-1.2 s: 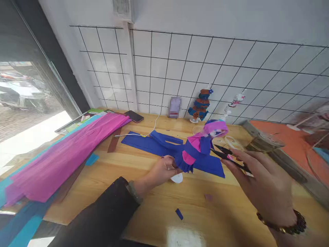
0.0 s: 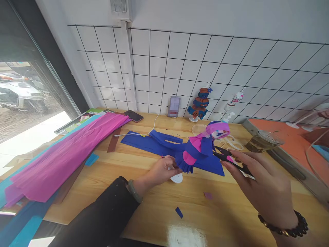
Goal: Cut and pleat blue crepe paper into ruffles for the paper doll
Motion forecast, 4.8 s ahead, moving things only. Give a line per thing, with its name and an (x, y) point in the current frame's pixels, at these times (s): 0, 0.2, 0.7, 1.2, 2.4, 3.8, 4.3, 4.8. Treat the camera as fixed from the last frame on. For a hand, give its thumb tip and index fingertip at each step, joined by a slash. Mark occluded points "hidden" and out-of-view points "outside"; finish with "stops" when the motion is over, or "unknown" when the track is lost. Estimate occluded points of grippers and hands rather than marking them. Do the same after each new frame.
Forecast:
black and yellow thread snips: (232, 161) (230, 161) (227, 160) (224, 159) (225, 159) (218, 158) (218, 155) (213, 158)
left hand: (182, 172)/(176, 174) (182, 172)/(176, 174) (183, 174)/(177, 175) (183, 174)/(177, 176) (183, 174)/(176, 175) (181, 170)/(176, 164) stops
right hand: (227, 165)/(231, 154) (225, 167)/(229, 154) (227, 166)/(227, 152) (228, 166)/(227, 154) (230, 168)/(228, 158) (216, 166)/(220, 153) (218, 163)/(223, 150) (212, 166)/(215, 153)

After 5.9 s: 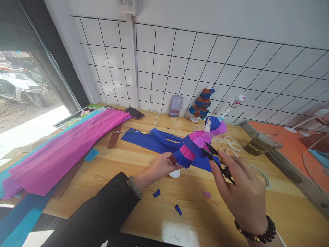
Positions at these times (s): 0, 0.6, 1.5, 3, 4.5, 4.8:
black and yellow thread snips: (217, 158) (218, 158) (192, 168) (184, 165) (223, 142) (222, 141)
left hand: (182, 168)/(177, 164) (181, 168)/(176, 165) (184, 168)/(180, 162) (164, 153)/(166, 154) (188, 147)/(187, 148) (190, 147)/(189, 148)
right hand: (214, 166)/(217, 153) (216, 166)/(220, 153) (182, 166)/(183, 174) (181, 165)/(180, 168) (209, 140)/(207, 131) (208, 140)/(207, 130)

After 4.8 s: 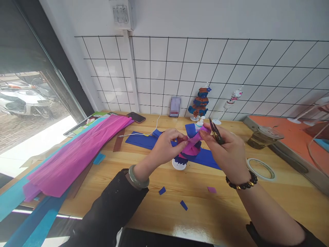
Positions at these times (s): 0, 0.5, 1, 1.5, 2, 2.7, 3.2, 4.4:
black and yellow thread snips: (216, 134) (216, 133) (228, 133) (200, 164) (197, 163) (194, 163) (193, 159) (193, 158)
left hand: (189, 143)/(187, 143) (187, 142)/(187, 144) (184, 148)/(182, 150) (183, 150)/(182, 148) (182, 150)/(182, 142) (183, 151)/(183, 141) stops
right hand: (203, 134)/(202, 126) (203, 134)/(201, 125) (214, 135)/(219, 121) (202, 163)/(204, 177) (200, 161)/(200, 175) (195, 159)/(199, 174) (194, 155)/(200, 171) (193, 154)/(195, 167)

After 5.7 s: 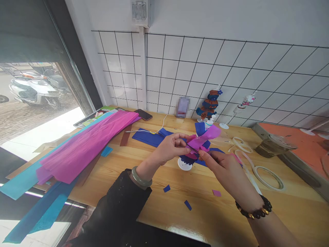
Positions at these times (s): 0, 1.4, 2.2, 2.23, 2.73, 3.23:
black and yellow thread snips: (204, 156) (219, 193) (214, 185) (215, 185) (225, 192) (225, 192)
small pink paper scrap: hidden (170, 192) (171, 180) stops
left hand: (192, 151)/(193, 139) (174, 189)/(174, 194) (177, 157)/(169, 160) (178, 155)/(171, 156) (199, 145)/(197, 120) (198, 142)/(197, 118)
right hand: (202, 153)/(208, 169) (222, 197)/(217, 191) (227, 189)/(223, 185) (229, 187)/(224, 183) (234, 141)/(234, 129) (222, 123)/(216, 125)

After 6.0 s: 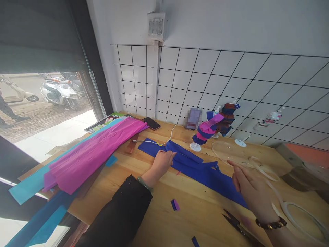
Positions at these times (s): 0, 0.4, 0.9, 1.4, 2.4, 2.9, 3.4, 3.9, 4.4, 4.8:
black and yellow thread snips: (240, 227) (240, 227) (240, 227) (240, 227) (240, 227) (240, 227) (240, 227) (240, 227) (245, 235) outside
left hand: (176, 153)/(173, 161) (175, 152)/(173, 160) (183, 143)/(182, 139) (196, 130)/(197, 132) (197, 130)/(197, 127) (197, 130)/(196, 127) (185, 128)/(186, 130) (165, 117)/(173, 125) (182, 182)/(184, 176) (178, 208)/(176, 210)
right hand: (237, 169)/(226, 163) (228, 173)/(226, 160) (233, 139)/(232, 135) (220, 107)/(216, 109) (221, 108)/(218, 110) (220, 107)/(217, 109) (220, 109)/(217, 108) (255, 136)/(253, 129) unknown

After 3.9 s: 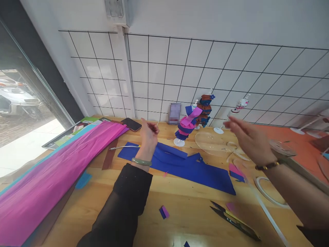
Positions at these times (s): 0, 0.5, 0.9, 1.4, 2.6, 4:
black and yellow thread snips: (234, 220) (236, 230) (240, 244) outside outside hidden
left hand: (141, 118)/(152, 125) (166, 191)/(169, 182) (166, 217)/(165, 219) outside (173, 180)/(169, 165) (178, 190)/(178, 185)

